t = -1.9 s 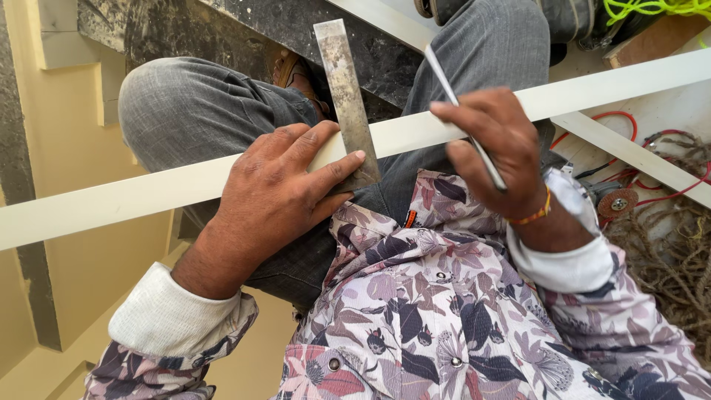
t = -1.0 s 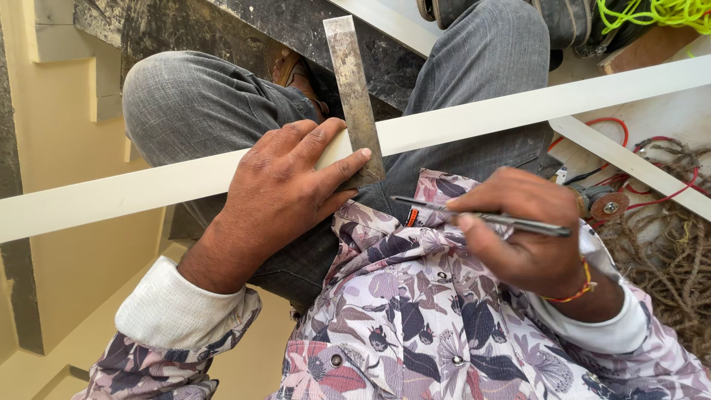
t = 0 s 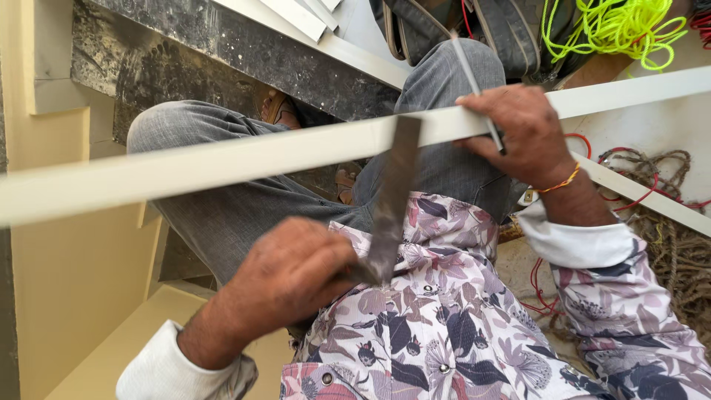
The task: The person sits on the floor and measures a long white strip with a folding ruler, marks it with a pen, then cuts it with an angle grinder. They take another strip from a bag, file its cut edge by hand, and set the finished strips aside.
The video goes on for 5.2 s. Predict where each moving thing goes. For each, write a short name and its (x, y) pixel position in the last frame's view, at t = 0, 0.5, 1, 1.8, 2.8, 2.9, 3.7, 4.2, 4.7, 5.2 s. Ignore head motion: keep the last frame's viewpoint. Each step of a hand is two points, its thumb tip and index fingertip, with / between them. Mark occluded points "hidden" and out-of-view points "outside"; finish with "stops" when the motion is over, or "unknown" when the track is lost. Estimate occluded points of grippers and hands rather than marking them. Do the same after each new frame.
long white strip: (355, 140) (515, 29) (415, 88) (386, 80) (435, 113) (433, 115) (382, 110) (382, 110) (437, 110) (436, 103)
metal try square: (391, 211) (419, 45) outside outside outside outside outside outside outside hidden
pen: (478, 94) (609, 49) (554, 96) outside hidden hidden hidden hidden hidden hidden
angle grinder: (513, 230) (513, 230) (513, 230) (513, 230) (548, 225) (553, 228) (655, 225) (634, 202) (595, 203) (591, 181)
left hand: (354, 274)/(349, 247) (394, 59)/(415, 43) (359, 80)/(364, 53) (371, 109)/(365, 69) (421, 147)/(418, 92) (427, 151)/(428, 80) (509, 302)/(594, 232) (480, 208)/(538, 160) (469, 127)/(465, 92) (506, 96)/(505, 80)
right hand: (462, 141)/(467, 97) (549, 105)/(588, 64) (521, 135)/(548, 84) outside (542, 208)/(532, 210) (550, 217)/(537, 217) outside/(643, 188) (655, 201)/(623, 170) (575, 193)/(577, 174) (566, 179)/(572, 164)

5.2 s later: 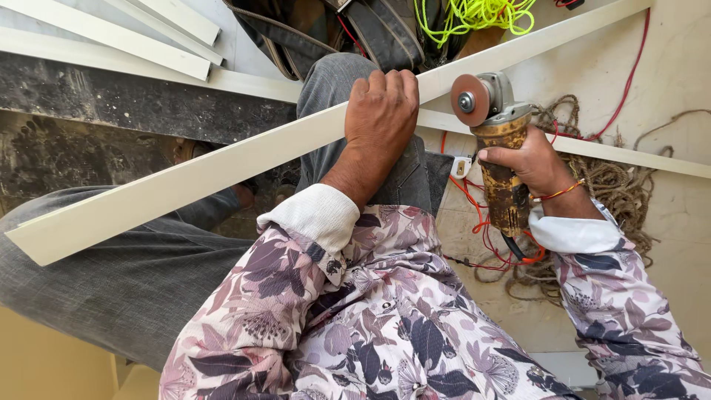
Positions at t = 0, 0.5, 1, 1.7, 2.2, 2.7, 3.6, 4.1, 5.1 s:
angle grinder: (501, 158) (497, 156) (498, 153) (498, 153) (498, 152) (497, 152) (493, 150) (493, 148) (491, 140)
right hand: (484, 156)/(485, 139) (478, 155)/(480, 135) (479, 153)/(480, 134) (478, 152)/(479, 133) (479, 151)/(479, 133) (479, 150)/(477, 129) (475, 150)/(476, 130) (474, 149)/(476, 132) (469, 140)/(471, 123)

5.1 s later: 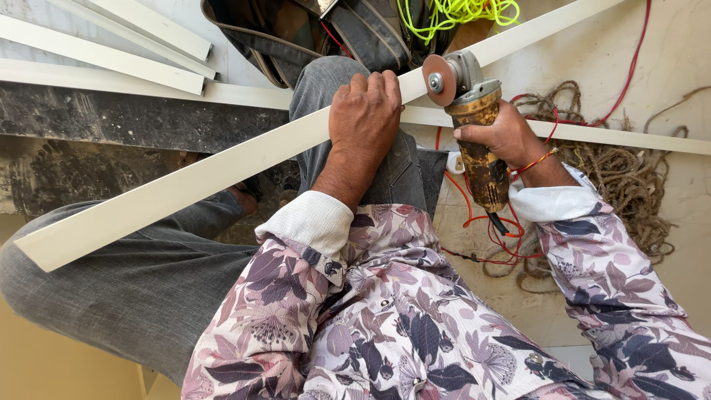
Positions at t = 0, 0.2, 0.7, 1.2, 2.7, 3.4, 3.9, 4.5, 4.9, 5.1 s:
long white strip: (324, 126) (324, 125) (325, 125) (326, 125) (328, 124) (319, 136) (297, 129) (316, 122) (313, 110) (311, 110)
angle grinder: (478, 133) (476, 133) (475, 132) (474, 136) (474, 148) (509, 145) (495, 150) (479, 151) (474, 152) (471, 152)
left hand: (399, 103)/(382, 78) (400, 103)/(382, 84) (390, 95)/(381, 85) (389, 95)/(382, 83) (388, 95)/(382, 82) (395, 101)/(392, 88) (375, 94)/(361, 88) (389, 97)/(376, 84) (388, 93)/(374, 74) (387, 99)/(371, 78)
right hand: (457, 135)/(459, 118) (458, 132)/(461, 114) (456, 131)/(458, 115) (457, 134)/(458, 117) (456, 140)/(458, 125) (496, 136)/(491, 117) (484, 154)/(479, 129) (462, 151)/(464, 132) (456, 153)/(459, 136) (454, 153)/(456, 137)

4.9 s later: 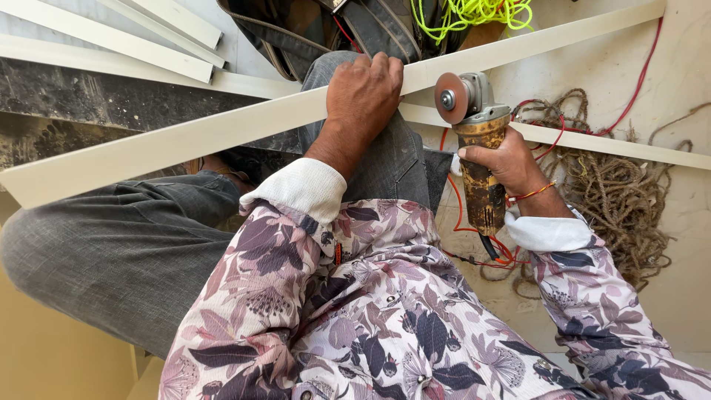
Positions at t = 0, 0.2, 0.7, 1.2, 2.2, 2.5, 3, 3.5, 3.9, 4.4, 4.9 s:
angle grinder: (481, 153) (478, 153) (475, 153) (473, 152) (472, 153) (470, 153) (471, 146) stops
right hand: (463, 154)/(466, 137) (461, 154)/(464, 138) (459, 152)/(463, 137) (457, 151)/(460, 137) (456, 153)/(459, 141) (455, 152)/(458, 137) (455, 145)/(457, 133) stops

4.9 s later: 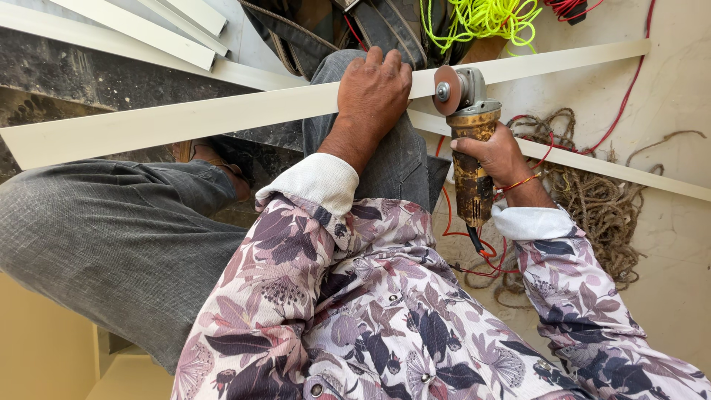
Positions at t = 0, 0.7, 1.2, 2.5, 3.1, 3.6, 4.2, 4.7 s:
long white strip: (328, 99) (329, 99) (327, 99) (282, 110) (335, 178) (349, 199) (364, 183) (368, 166)
angle grinder: (472, 146) (470, 141) (470, 142) (525, 150) (511, 169) (518, 153) (526, 190) (473, 222)
left hand: (399, 82)/(392, 76) (400, 85)/(393, 78) (398, 83)/(392, 78) (441, 133)/(435, 86) (447, 230)/(456, 212) (448, 239)/(483, 179) (453, 219)/(465, 171) (432, 202)/(450, 148)
right hand: (456, 145)/(459, 134) (455, 140)/(458, 127) (455, 140)/(457, 127) (537, 125)/(513, 115) (527, 145)/(490, 137) (523, 145)/(478, 131) (481, 183)/(494, 174) (448, 218)/(461, 218)

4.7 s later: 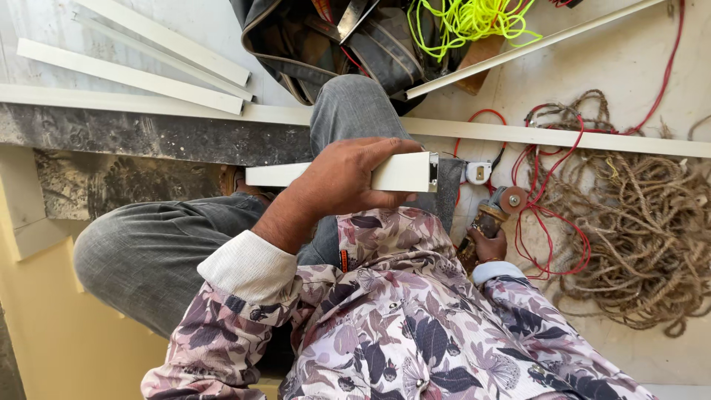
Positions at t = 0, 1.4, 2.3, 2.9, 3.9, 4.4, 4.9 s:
long white strip: (339, 174) (84, 171) (92, 160) (95, 168) (98, 168) (101, 175) (98, 176)
metal try square: (353, 18) (353, 18) (353, 18) (337, 7) hidden hidden hidden
pen: hidden (360, 4) (371, 31) (344, 10) outside hidden hidden
angle grinder: (485, 224) (465, 198) stops
grey tool bag: (339, 42) (339, 42) (339, 42) (339, 42) (338, 24) (306, 10) (306, 10)
left hand: (408, 202)/(417, 147) (201, 182)/(209, 126) (226, 166)/(233, 117) (231, 168)/(235, 119) (234, 169)/(237, 121) (229, 162)/(225, 121) (233, 159)/(224, 117)
right hand: (468, 225)/(484, 223) (341, 29)/outside (358, 13)/(361, 7) (347, 7)/outside outside unknown

